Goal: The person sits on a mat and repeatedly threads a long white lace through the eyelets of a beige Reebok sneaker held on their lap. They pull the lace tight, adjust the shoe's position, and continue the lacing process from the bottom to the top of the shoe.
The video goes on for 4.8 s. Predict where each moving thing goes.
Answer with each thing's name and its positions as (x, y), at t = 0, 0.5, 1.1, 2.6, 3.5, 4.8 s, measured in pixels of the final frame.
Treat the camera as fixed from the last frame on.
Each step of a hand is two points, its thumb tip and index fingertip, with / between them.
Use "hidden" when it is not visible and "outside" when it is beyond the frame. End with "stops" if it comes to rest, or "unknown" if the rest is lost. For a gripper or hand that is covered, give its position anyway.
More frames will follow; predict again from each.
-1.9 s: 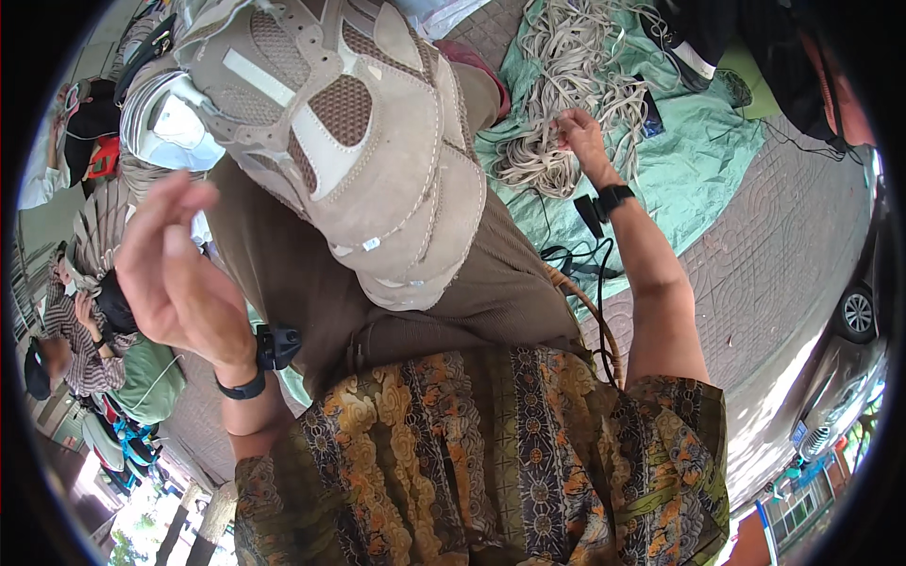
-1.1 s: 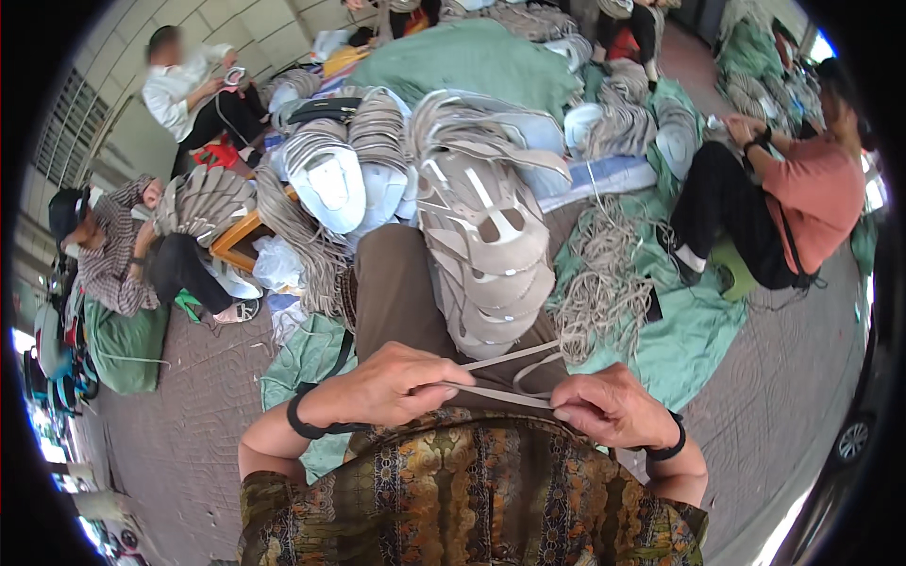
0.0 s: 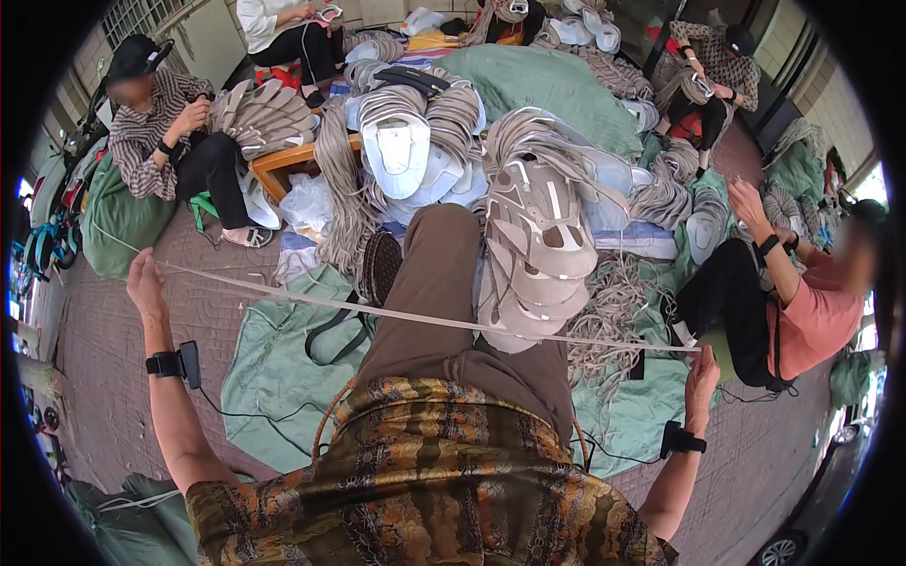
flat beige shoelace: (425, 321) (434, 353) (470, 351) (531, 359) (535, 350) (528, 348)
beige Reebok sneaker upper: (553, 216) (553, 216) (553, 216) (528, 236) stops
left hand: (147, 258)/(148, 249) (120, 286)/(121, 281) (377, 271)/(388, 239) (532, 304)/(545, 277) (536, 314)/(550, 275) (547, 308)/(550, 280)
right hand: (701, 353)/(699, 344) (709, 355)/(708, 352) (642, 274)/(636, 269) (568, 202)/(566, 203) (549, 237)/(556, 233) (548, 228)/(536, 219)

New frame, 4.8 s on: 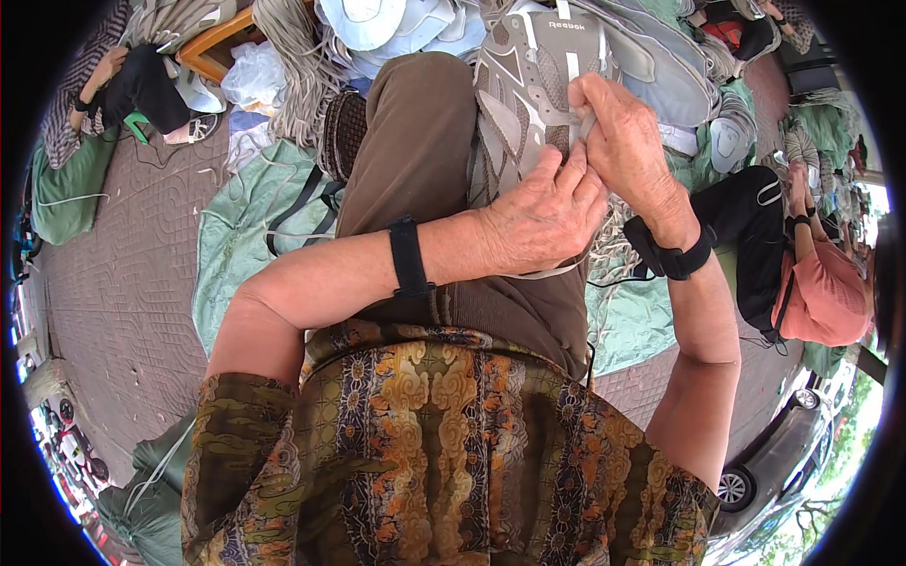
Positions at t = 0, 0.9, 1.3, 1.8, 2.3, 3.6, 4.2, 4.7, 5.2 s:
flat beige shoelace: (549, 273) (506, 273) (503, 272) (497, 271) (502, 273) (626, 187) (568, 92) stops
beige Reebok sneaker upper: (563, 110) (571, 101) (574, 102) (565, 104) (571, 105) (573, 90) stops
left hand: (580, 219)/(589, 183) (559, 94)/(549, 96) (536, 94)/(537, 85) (556, 97)/(546, 95) (543, 98)/(534, 87) (462, 106)/(455, 116) (194, 207)/(197, 196) (474, 141)/(486, 93) (355, 119)/(353, 110)
right hand: (596, 110)/(583, 95) (628, 89)/(593, 93) (611, 93)/(592, 93) (587, 105)/(579, 92) (640, 69)/(597, 79) (752, 202)/(729, 199) (766, 253)/(762, 247) (619, 152)/(622, 131) (655, 182)/(656, 180)

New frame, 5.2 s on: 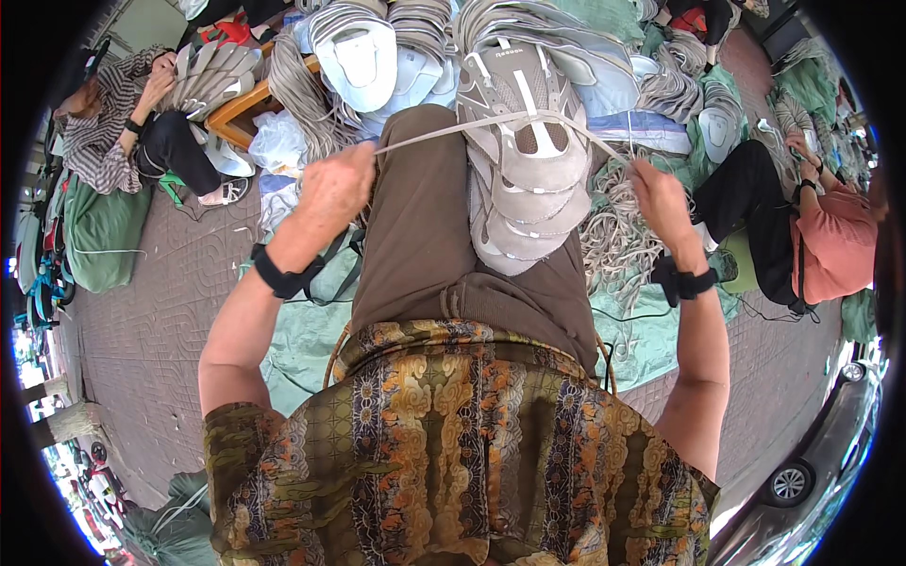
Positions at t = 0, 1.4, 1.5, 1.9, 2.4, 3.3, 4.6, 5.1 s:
flat beige shoelace: (535, 115) (553, 113) (562, 118) (543, 109) (526, 101) (534, 123) (538, 129) (536, 132)
left hand: (368, 164)/(366, 157) (172, 277)/(168, 269) (174, 282)/(170, 278) (156, 292)/(154, 288) (167, 317)/(167, 313) (488, 126)/(495, 120) (504, 135)/(511, 126) (506, 131)/(518, 115)
right hand: (634, 175)/(635, 173) (795, 369)/(796, 368) (795, 381)/(794, 381) (775, 407)/(778, 400) (793, 341)/(793, 333) (570, 120)/(576, 117) (568, 115)/(576, 114) (567, 126)/(568, 120)

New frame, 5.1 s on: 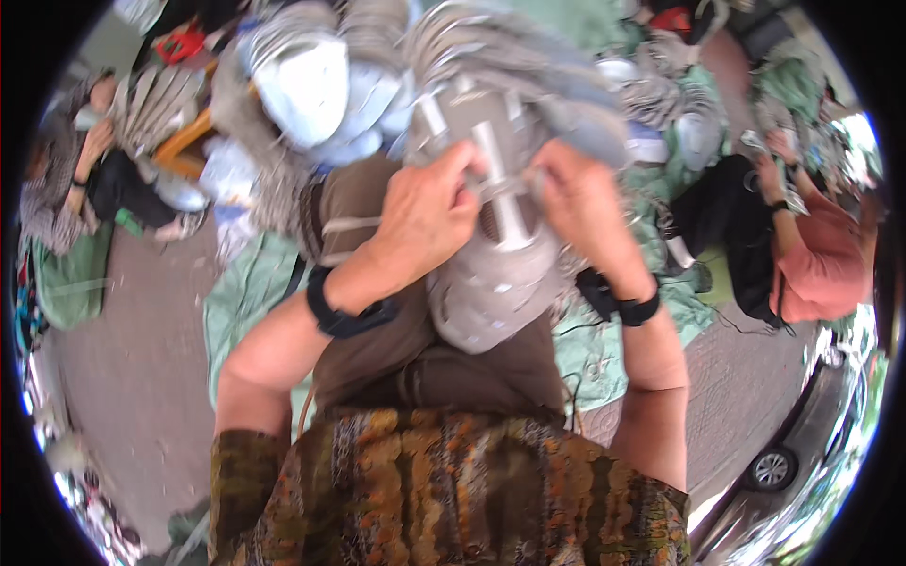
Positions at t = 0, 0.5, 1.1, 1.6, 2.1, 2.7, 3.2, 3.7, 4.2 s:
flat beige shoelace: (500, 187) (494, 186) (484, 187) (504, 294) (494, 255) (499, 257) (514, 242) (532, 243) (523, 237)
beige Reebok sneaker upper: (495, 173) (485, 174) (478, 176) (497, 272) (490, 235) (499, 233) (511, 222) (523, 219) (512, 214)
left hand: (463, 188)/(478, 168) (443, 167)/(464, 145) (453, 200)/(437, 183) (456, 312)/(461, 281) (460, 282)/(447, 257) (464, 266)/(450, 251) (476, 247)/(469, 239) (491, 256)/(490, 256) (470, 258)/(475, 255)
right hand: (537, 177)/(538, 170) (537, 157)/(525, 139) (502, 155)/(502, 142) (545, 277)/(553, 258) (550, 237)/(530, 212) (551, 241)/(536, 222) (539, 221)/(543, 219) (548, 225)/(564, 222) (539, 204)/(543, 205)

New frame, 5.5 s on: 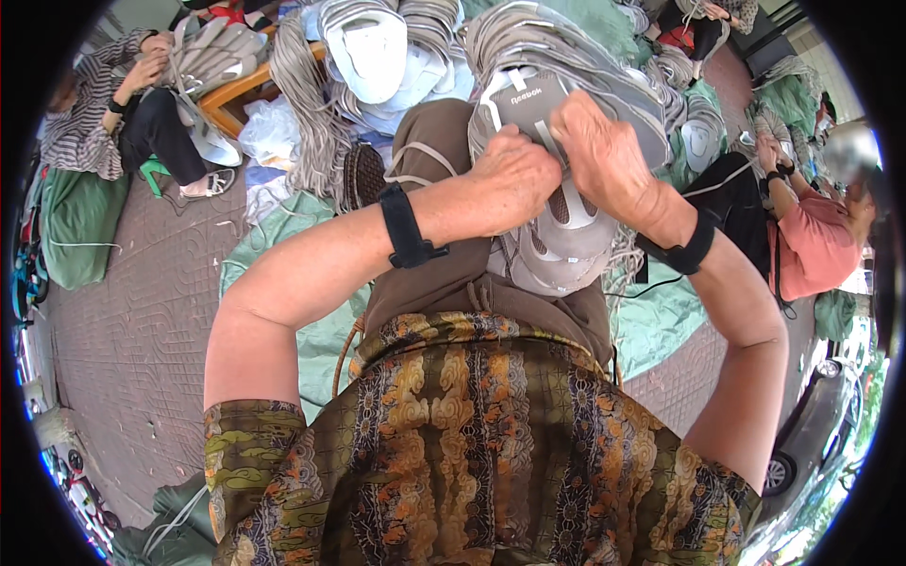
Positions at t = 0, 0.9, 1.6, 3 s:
flat beige shoelace: (563, 173) (528, 171) (528, 175) (552, 168)
beige Reebok sneaker upper: (553, 158) (530, 162) (525, 164) (547, 168)
left hand: (534, 186)/(533, 190) (512, 168)/(503, 166) (508, 168)/(500, 170) (546, 122)/(550, 127)
right hand: (568, 133)/(566, 121) (547, 127)/(549, 126) (540, 131)/(544, 128) (554, 122)/(550, 122)

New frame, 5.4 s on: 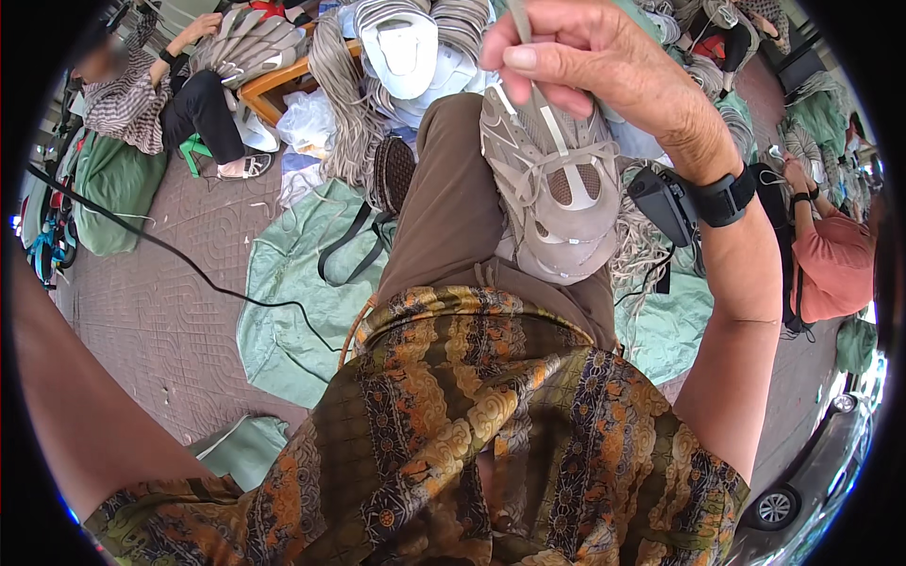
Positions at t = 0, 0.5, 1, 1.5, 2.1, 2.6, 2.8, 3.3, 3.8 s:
flat beige shoelace: (545, 149) (566, 148) stops
right hand: (514, 41)/(488, 52) outside/(560, 10) (561, 9)/(550, 29) (571, 17)/(558, 34) (550, 5)/(534, 34) (509, 22)/(502, 60) (520, 24)/(511, 56) stops

